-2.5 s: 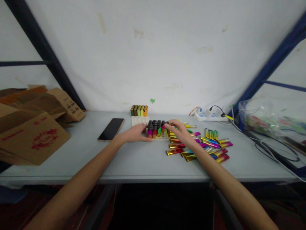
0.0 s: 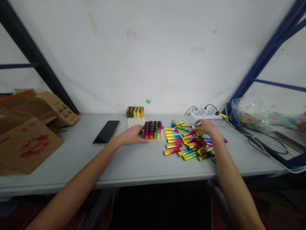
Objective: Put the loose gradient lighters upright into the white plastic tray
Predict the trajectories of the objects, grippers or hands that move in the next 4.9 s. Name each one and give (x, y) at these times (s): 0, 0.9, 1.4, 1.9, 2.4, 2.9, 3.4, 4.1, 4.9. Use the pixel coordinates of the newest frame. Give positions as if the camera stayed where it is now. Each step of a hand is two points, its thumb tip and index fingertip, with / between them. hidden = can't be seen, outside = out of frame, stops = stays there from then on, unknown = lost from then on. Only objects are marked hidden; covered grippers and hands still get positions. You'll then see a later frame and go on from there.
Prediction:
green-gold gradient lighter: (199, 128) (190, 116) (176, 122) (174, 121) (163, 128) (160, 130) stops
magenta-gold gradient lighter: (172, 131) (172, 131) (172, 131) hidden hidden hidden (172, 129) (175, 126) (175, 121)
right hand: (193, 130)/(196, 124) (184, 116)/(185, 116) (172, 121)/(178, 128) (169, 120)/(169, 126) (162, 128)/(166, 133) (162, 131)/(164, 131) (171, 131)/(173, 130) (174, 127)/(174, 120) (170, 120)/(172, 125)

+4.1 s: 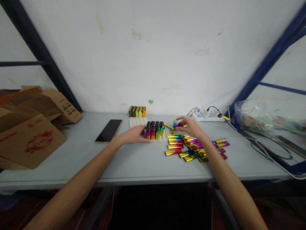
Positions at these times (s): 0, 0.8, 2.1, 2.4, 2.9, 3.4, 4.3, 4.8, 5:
magenta-gold gradient lighter: (177, 127) (178, 121) (164, 130) stops
red-gold gradient lighter: (176, 146) (176, 146) (176, 146) (176, 146) (176, 146) (176, 146) (176, 146) (177, 145) (174, 140)
right hand: (176, 128)/(176, 121) (172, 120)/(174, 125) (164, 129)/(167, 133) (161, 132)/(165, 135) (176, 133)/(177, 134) (178, 146)/(178, 143) (175, 137)/(176, 136) (178, 147)/(179, 146) (174, 144)/(176, 142)

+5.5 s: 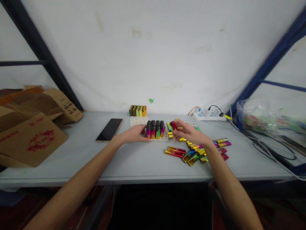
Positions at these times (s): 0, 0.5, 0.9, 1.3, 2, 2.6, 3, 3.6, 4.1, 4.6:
red-gold gradient lighter: (175, 127) (179, 124) (181, 125) (174, 128) (166, 132) (164, 133) stops
blue-gold gradient lighter: hidden (175, 136) (175, 136) (175, 136) (175, 136) (175, 136) (175, 136) (175, 136) (175, 135) (176, 129)
right hand: (174, 132)/(171, 129) (173, 121)/(177, 131) (175, 125)/(182, 131) (169, 127)/(171, 131) (165, 134)/(165, 134) (165, 133)/(166, 133) (172, 129)/(170, 128) (178, 137)/(175, 132) (178, 137)/(179, 135) (178, 131)/(177, 130)

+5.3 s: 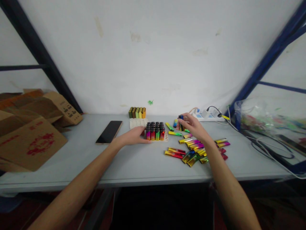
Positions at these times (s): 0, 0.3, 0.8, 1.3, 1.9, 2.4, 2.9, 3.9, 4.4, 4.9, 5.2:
red-gold gradient lighter: (162, 135) (162, 135) (162, 135) (158, 136) stops
blue-gold gradient lighter: (181, 122) (179, 122) (178, 125) (178, 124) (167, 129) stops
green-gold gradient lighter: (175, 134) (175, 134) (175, 134) (175, 134) hidden hidden hidden (175, 128) (175, 123) (178, 121) (180, 120)
right hand: (179, 120)/(179, 120) (177, 122)/(176, 123) (173, 124)/(176, 131) (172, 122)/(175, 128) (166, 130)/(169, 134) (164, 131)/(167, 134) (163, 134)/(166, 135) (173, 130)/(172, 127) (174, 121)/(174, 122) unknown

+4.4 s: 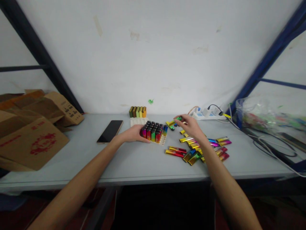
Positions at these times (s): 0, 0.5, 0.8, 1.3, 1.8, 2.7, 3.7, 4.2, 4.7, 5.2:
green-gold gradient lighter: (175, 121) (178, 120) (180, 119) (179, 124) (176, 124) (166, 131) stops
magenta-gold gradient lighter: hidden hidden hidden hidden hidden hidden (193, 139) (194, 141) (185, 126) (180, 126)

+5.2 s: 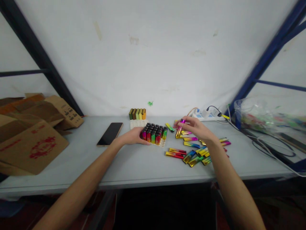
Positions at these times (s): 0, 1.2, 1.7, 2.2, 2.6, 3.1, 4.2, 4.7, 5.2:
magenta-gold gradient lighter: (180, 128) (177, 128) (170, 132) (165, 135) stops
green-gold gradient lighter: hidden hidden hidden hidden hidden hidden (197, 128) (184, 123) hidden
right hand: (179, 125)/(177, 126) (172, 127)/(178, 133) (169, 128)/(172, 132) (166, 134)/(169, 135) (165, 136)/(169, 136) (188, 129)/(188, 130) (198, 130)/(197, 129) (183, 124)/(183, 128) unknown

